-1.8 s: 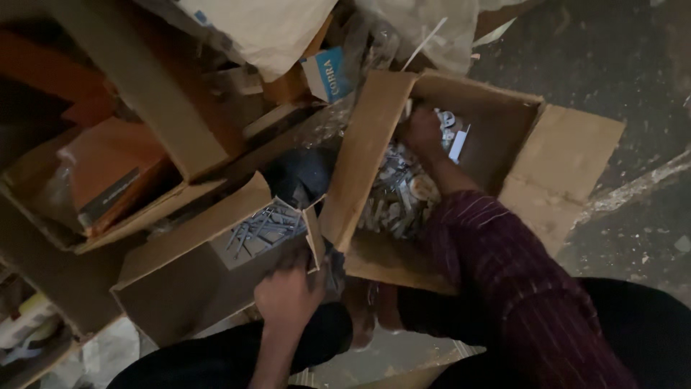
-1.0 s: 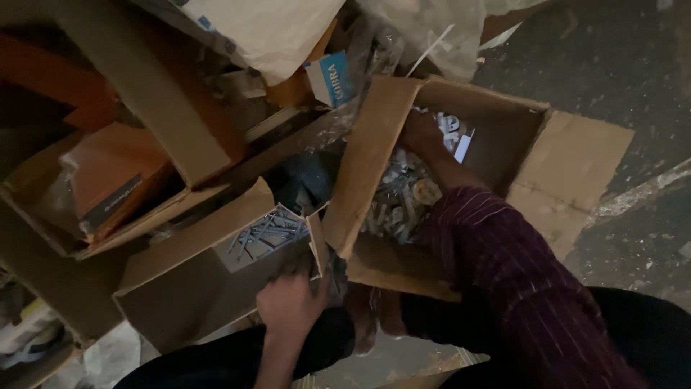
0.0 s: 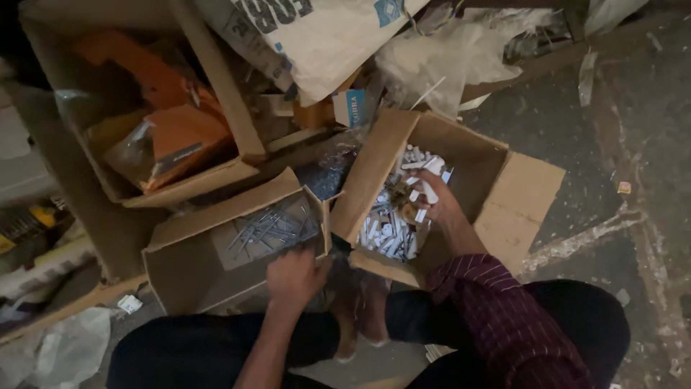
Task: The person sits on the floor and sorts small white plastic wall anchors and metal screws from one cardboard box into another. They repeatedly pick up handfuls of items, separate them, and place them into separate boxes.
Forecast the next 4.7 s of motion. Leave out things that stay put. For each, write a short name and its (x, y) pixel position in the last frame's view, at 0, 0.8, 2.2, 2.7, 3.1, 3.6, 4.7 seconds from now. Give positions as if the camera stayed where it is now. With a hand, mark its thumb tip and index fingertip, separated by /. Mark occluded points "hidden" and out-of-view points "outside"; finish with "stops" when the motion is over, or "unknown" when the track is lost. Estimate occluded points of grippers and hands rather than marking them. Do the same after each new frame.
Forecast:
right hand: (419, 172)/(416, 176) (429, 174)/(426, 182) (442, 164)/(438, 161) (408, 189)/(414, 161) (403, 189)/(404, 171) (402, 171)/(412, 178) (385, 199)/(396, 185)

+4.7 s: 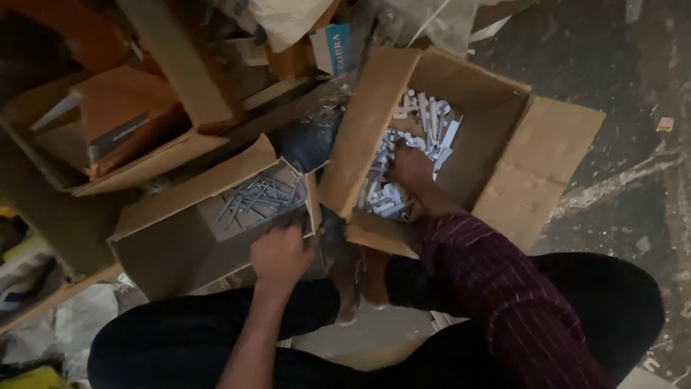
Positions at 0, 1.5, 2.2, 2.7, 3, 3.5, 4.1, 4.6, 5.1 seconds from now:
yellow tape measure with white plastic pieces: hidden hidden (423, 126) (449, 198) (449, 247) (307, 205) hidden hidden hidden
left hand: (320, 233)/(298, 235) (319, 233)/(301, 231) (318, 236)/(304, 232) (316, 235)/(305, 214) (318, 236)/(307, 215) (332, 234)/(317, 225) (330, 235)/(310, 224) (329, 239)/(311, 229) (324, 235)/(308, 221)
right hand: (387, 163)/(399, 147) (404, 176)/(420, 151) (439, 108)/(423, 125) (494, 143)/(427, 188) (504, 184)/(426, 233) (337, 149)/(312, 169) (308, 92)/(320, 57) (459, 150)/(468, 142) (446, 148)/(455, 143)

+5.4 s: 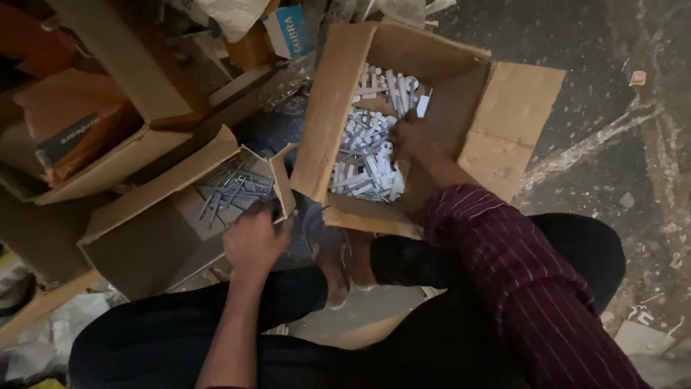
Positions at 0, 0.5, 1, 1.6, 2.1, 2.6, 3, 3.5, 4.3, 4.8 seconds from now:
bunch of long white plastic fittings: hidden hidden hidden hidden hidden hidden hidden hidden (383, 124) (405, 92)
right hand: (397, 152)/(397, 131) (396, 164)/(399, 148) (395, 150)/(399, 143) (386, 165)/(392, 155) (374, 180)/(382, 154) (372, 178)/(377, 148) (370, 175)/(373, 149) (372, 170)/(371, 157) (389, 113)/(378, 130) (409, 72)/(389, 92)

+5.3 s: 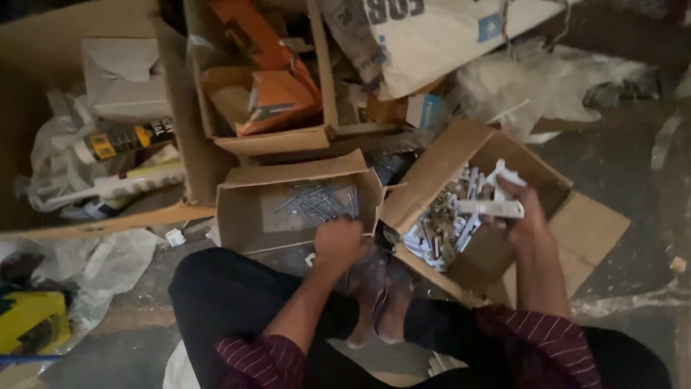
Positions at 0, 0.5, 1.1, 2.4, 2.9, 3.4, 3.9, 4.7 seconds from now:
bunch of long white plastic fittings: (492, 202) (453, 197) (243, 67) hidden hidden hidden hidden hidden
right hand: (505, 176)/(493, 184) (463, 169)/(451, 175) (320, 85)/(331, 3) (456, 218)/(459, 208) (486, 197)/(499, 193) (446, 207)/(449, 192) (438, 229)/(441, 219) (441, 209)/(448, 205)

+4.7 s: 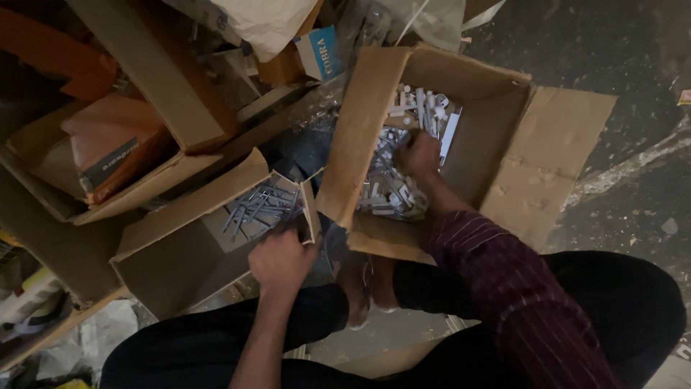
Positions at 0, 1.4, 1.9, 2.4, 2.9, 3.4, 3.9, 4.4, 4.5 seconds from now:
long metal screw: hidden hidden (405, 191) (379, 304) (393, 302) (495, 238) (391, 304) (433, 257) (429, 256)
white plastic wall anchor: hidden hidden hidden hidden hidden (317, 263) (322, 281) (368, 286) (372, 286)
left hand: (321, 236)/(297, 232) (334, 249)/(315, 230) (360, 278)/(342, 248) (386, 309)/(394, 268) (381, 308)/(392, 285) (343, 295)/(332, 247) (322, 286)/(310, 231) (367, 300)/(382, 281) (368, 304)/(377, 269)
right hand: (401, 150)/(407, 140) (415, 159)/(417, 172) (424, 205)/(412, 192) (393, 335)/(371, 324) (406, 332)/(386, 314) (496, 255)/(486, 231) (394, 308)/(394, 271) (440, 268)/(455, 200) (437, 268)/(452, 200)

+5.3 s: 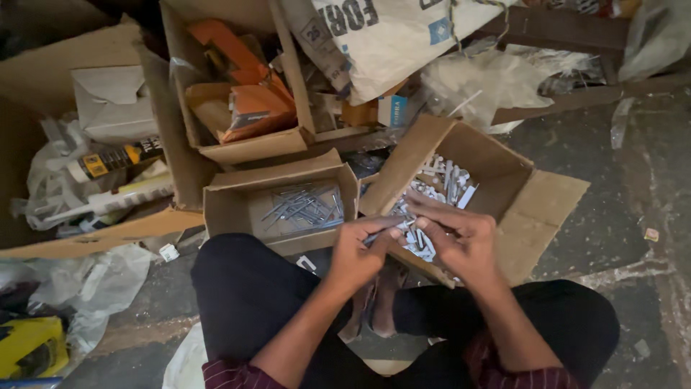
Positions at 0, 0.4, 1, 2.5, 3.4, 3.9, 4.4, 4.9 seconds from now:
left hand: (395, 230)/(406, 219) (379, 238)/(394, 227) (313, 223)/(304, 219) (315, 205)/(307, 191) (325, 207)/(316, 198) (324, 207)/(316, 193) (315, 202)/(306, 187) (312, 204)/(306, 188)
right hand: (419, 220)/(412, 204) (412, 232)/(414, 239) (449, 214)/(446, 206) (383, 248)/(379, 243) (367, 263)/(363, 260) (367, 264)/(362, 262) (360, 265)/(355, 265) (359, 270)/(354, 272)

